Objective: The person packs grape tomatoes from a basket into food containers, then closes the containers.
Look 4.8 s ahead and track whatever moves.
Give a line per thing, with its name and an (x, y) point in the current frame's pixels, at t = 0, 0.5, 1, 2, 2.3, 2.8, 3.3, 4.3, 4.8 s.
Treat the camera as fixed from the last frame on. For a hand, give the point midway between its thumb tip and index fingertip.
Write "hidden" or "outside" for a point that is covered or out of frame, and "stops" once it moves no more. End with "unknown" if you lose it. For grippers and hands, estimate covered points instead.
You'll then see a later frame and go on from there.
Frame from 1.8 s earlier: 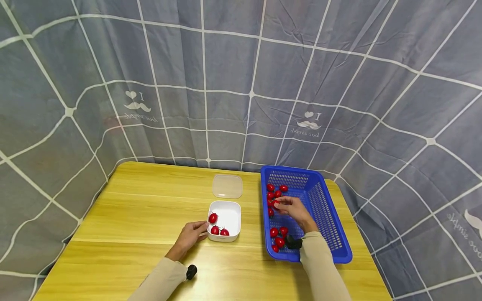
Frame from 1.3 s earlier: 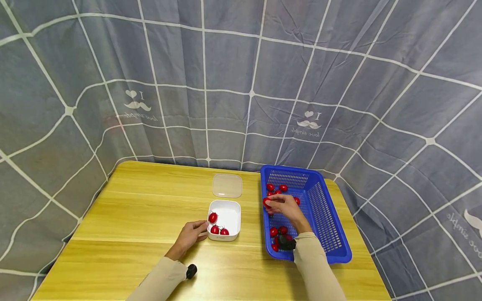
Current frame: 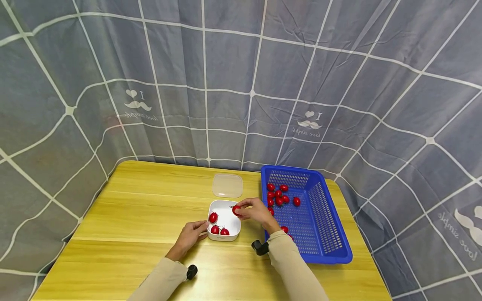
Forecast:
red grape tomato: (236, 210) (227, 213) (231, 220) stops
right hand: (233, 210) (224, 213) (222, 214) (246, 202) (256, 202) (267, 205) (275, 213) (279, 230) (278, 237)

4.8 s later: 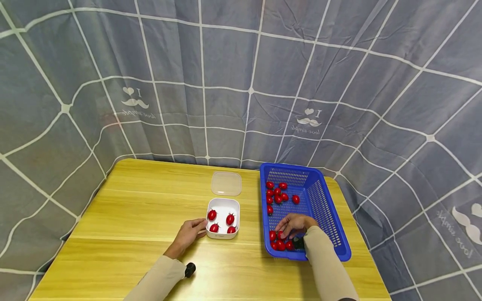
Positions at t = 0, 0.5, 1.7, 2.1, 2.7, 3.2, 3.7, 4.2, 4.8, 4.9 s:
red grape tomato: (280, 234) (280, 230) (274, 213) (268, 209) (250, 207) (236, 210) (228, 217) (226, 221) (222, 230) (222, 230)
right hand: (277, 236) (276, 232) (269, 212) (263, 206) (246, 206) (232, 209) (224, 217) (222, 221) (229, 215) (232, 212)

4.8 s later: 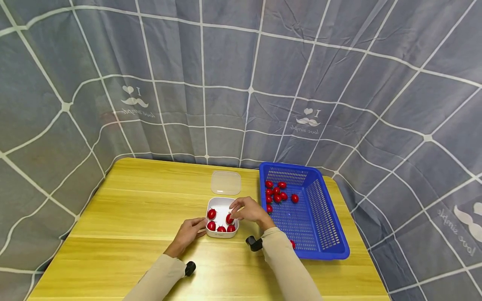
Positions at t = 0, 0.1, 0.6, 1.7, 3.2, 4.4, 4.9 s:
red grape tomato: (270, 209) (270, 209) (270, 209) (270, 209) (270, 210) (269, 196) (260, 192)
right hand: (228, 214) (232, 211) (248, 200) (269, 199) (265, 213) (265, 195) (255, 193)

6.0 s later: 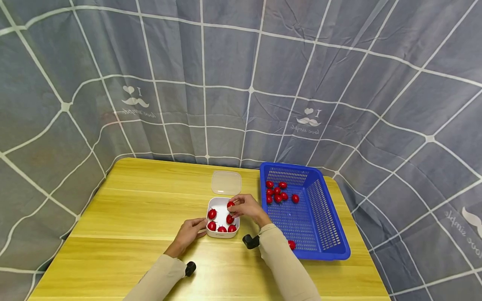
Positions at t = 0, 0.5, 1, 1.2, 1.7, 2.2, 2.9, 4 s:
red grape tomato: (230, 206) (225, 210) (219, 219) stops
right hand: (225, 207) (219, 213) (221, 210) (226, 204) (249, 196) (268, 204) (272, 226) (269, 230)

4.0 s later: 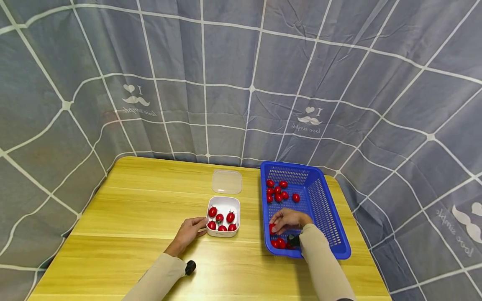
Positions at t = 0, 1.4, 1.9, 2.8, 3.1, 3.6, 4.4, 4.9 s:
red grape tomato: (273, 227) (263, 204) (248, 200) (228, 202) (226, 204) (222, 208) stops
right hand: (270, 229) (259, 203) (244, 200) (224, 202) (222, 204) (224, 202) (252, 192) (272, 205)

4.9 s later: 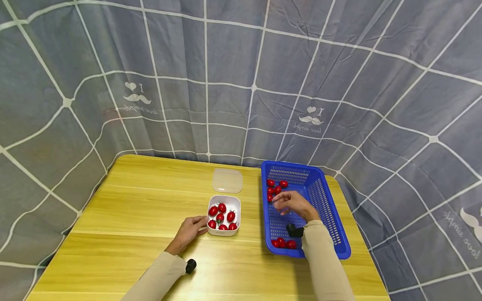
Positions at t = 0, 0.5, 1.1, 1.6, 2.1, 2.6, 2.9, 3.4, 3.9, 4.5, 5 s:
red grape tomato: (281, 242) (281, 242) (281, 242) (283, 243) (284, 243) (281, 235) (280, 225) (276, 205) (258, 200) (235, 204) (223, 210)
right hand: (272, 204) (277, 225) (278, 239) (278, 242) (278, 243) (276, 233) (275, 223) (272, 204) (252, 198) (229, 201) (218, 207)

